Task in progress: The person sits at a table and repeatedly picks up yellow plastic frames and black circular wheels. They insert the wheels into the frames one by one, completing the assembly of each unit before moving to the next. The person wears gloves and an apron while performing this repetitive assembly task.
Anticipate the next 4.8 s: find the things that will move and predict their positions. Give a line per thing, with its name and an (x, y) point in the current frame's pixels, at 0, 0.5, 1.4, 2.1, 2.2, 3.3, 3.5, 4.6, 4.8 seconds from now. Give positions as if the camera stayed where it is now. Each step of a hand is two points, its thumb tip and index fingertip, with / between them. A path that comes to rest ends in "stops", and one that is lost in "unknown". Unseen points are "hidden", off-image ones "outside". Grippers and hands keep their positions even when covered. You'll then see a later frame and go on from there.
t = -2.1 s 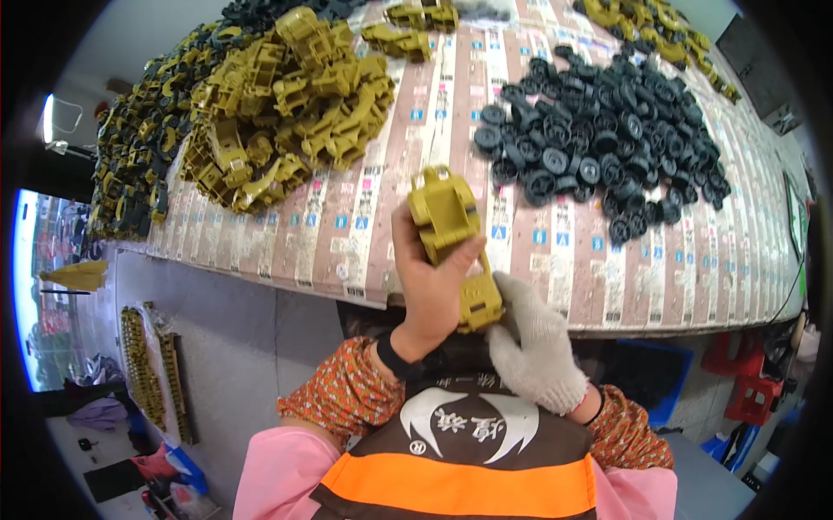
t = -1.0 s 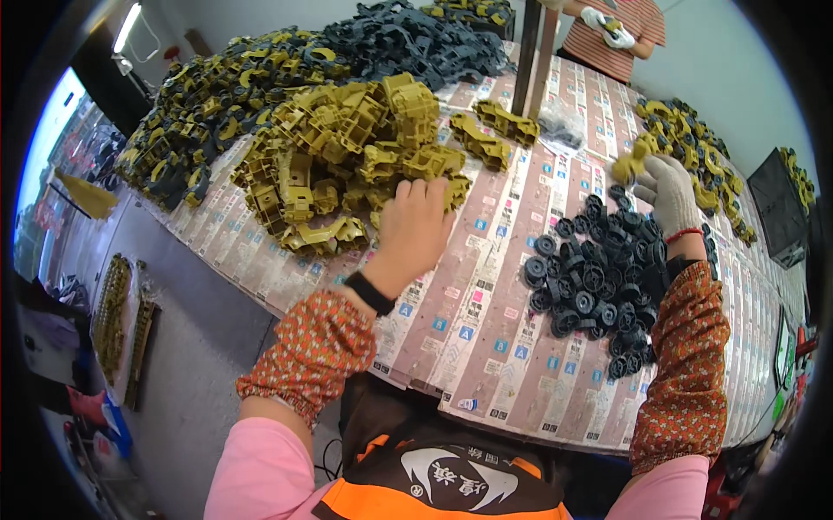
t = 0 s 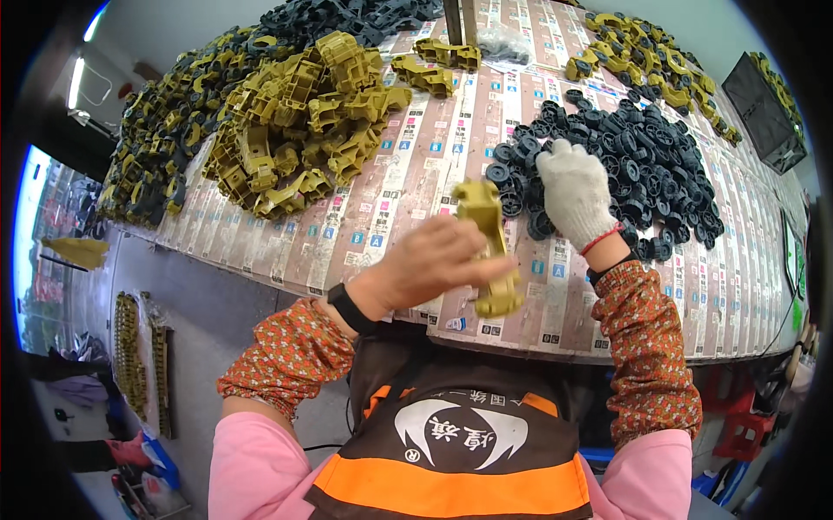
yellow plastic frame: (488, 247) (481, 276) (466, 309) (478, 326) (479, 326) (445, 284) (439, 277) (457, 280) (466, 289)
black plastic wheel: hidden (566, 275) (550, 276) (516, 296) (517, 297) (465, 243) (446, 229) hidden hidden
black plastic wheel: hidden hidden (544, 222) (544, 222) (544, 222) (541, 225) (512, 280) hidden hidden
left hand: (469, 263)/(510, 260) (460, 261)/(447, 212) (459, 269)/(488, 281) (503, 322)/(479, 272) (504, 323)/(478, 271) (453, 256)/(453, 248) (444, 246)/(446, 241) (490, 294)/(443, 240) (501, 309)/(451, 245)
right hand: (558, 176)/(553, 170) (577, 277)/(578, 262) (546, 291)/(549, 265) (525, 308)/(517, 281) (524, 308)/(518, 282) (555, 222)/(554, 209) (517, 290)/(518, 277) (496, 347)/(493, 311) (495, 347)/(490, 316)

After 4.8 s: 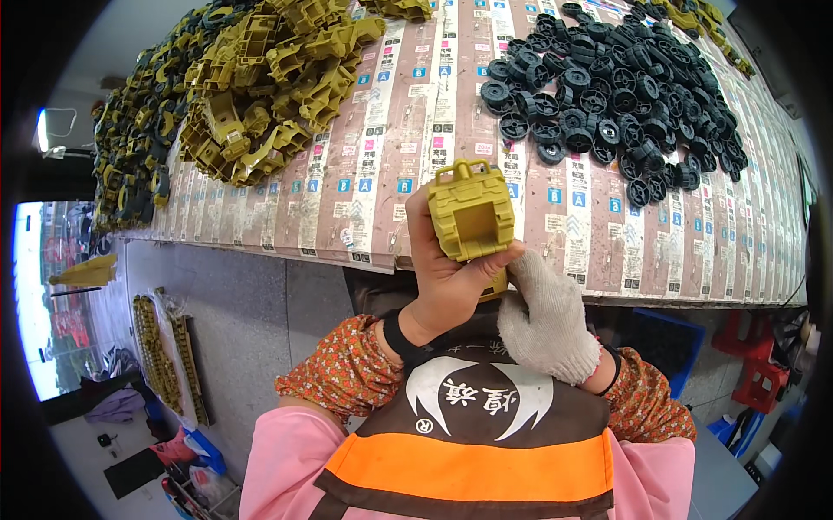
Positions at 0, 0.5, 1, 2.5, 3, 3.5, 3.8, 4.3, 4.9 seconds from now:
yellow plastic frame: (472, 227) (495, 274) (499, 199) (498, 267) (482, 258) (455, 235) (457, 227) (457, 221) (471, 218)
black plastic wheel: hidden hidden (439, 186) (484, 227) (466, 201) (435, 178) (416, 165) (415, 163) hidden
black plastic wheel: hidden hidden hidden (536, 240) (515, 209) (473, 170) (469, 159) (468, 155) hidden
black plastic wheel: hidden hidden hidden hidden hidden (568, 162) (506, 254) (506, 261) hidden
left hand: (516, 248)/(447, 178) (515, 290)/(522, 200) (456, 194)/(452, 143) (527, 270)/(503, 195) (509, 242)/(482, 169) (466, 200)/(439, 151) (469, 191)/(433, 141) (478, 192)/(426, 133) (504, 223)/(416, 138)
right hand: (513, 292)/(504, 257) (550, 266)/(552, 215) (568, 244)/(563, 229) (538, 252)/(536, 224) (562, 171)/(572, 168) (557, 164)/(572, 149) (517, 264)/(500, 233) (520, 267)/(501, 240) (509, 304)/(514, 237)

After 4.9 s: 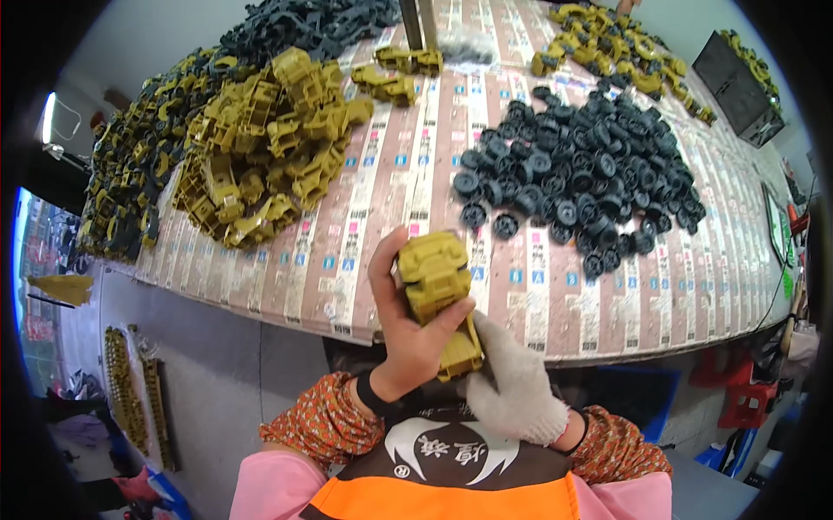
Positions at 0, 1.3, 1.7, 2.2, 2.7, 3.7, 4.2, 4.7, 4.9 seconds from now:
yellow plastic frame: (344, 116) (344, 116) (324, 121) (381, 188) (412, 282) (453, 318) (468, 335) (477, 335) (483, 346)
black plastic wheel: hidden hidden hidden (608, 265) (597, 272) (515, 294) (506, 290) (503, 313) (496, 301)
left hand: (470, 303)/(398, 232) (330, 153)/(311, 120) (344, 153)/(337, 140) (306, 155)/(331, 136) (394, 217)/(415, 221) (455, 277)/(472, 256) (482, 307)/(471, 258) (498, 333)/(485, 279) (501, 350)/(500, 304)
right hand: (475, 371)/(479, 313) (559, 160)/(551, 144) (588, 260)/(586, 236) (619, 264)/(627, 249) (596, 282)/(611, 269) (520, 306)/(520, 289) (513, 301)/(514, 276) (508, 319)/(508, 294) (514, 331)/(512, 311)

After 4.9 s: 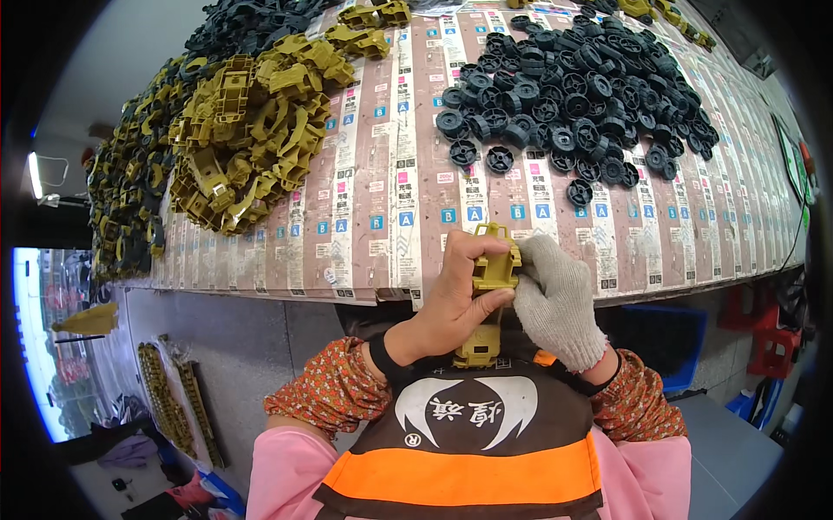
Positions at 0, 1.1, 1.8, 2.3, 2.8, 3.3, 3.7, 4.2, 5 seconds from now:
yellow plastic frame: (488, 294) (448, 243) (451, 241) (496, 247) (525, 249) (476, 252) (477, 262) (472, 272) (499, 281)
black plastic wheel: (498, 243) (456, 190) (461, 189) hidden hidden hidden hidden hidden hidden
black plastic wheel: (579, 192) (528, 246) (500, 283) hidden hidden hidden hidden hidden (483, 241)
black plastic wheel: hidden hidden (611, 173) (611, 173) (611, 173) (610, 172) (598, 186) (590, 200) (532, 253)
left hand: (509, 296)/(501, 245) (452, 216)/(457, 205) (473, 228)/(433, 194) (517, 267)/(480, 196) (465, 257)/(477, 188) (473, 203)/(486, 194) (472, 214)/(491, 219) (476, 226)/(483, 216) (526, 278)/(492, 209)
right hand: (522, 274)/(517, 252) (529, 252)/(521, 230) (508, 305)/(498, 260) (522, 306)/(501, 271) (576, 264)/(568, 247) (611, 180)/(616, 165) (604, 194)/(608, 185) (593, 209)/(593, 179) (538, 262)/(536, 224)

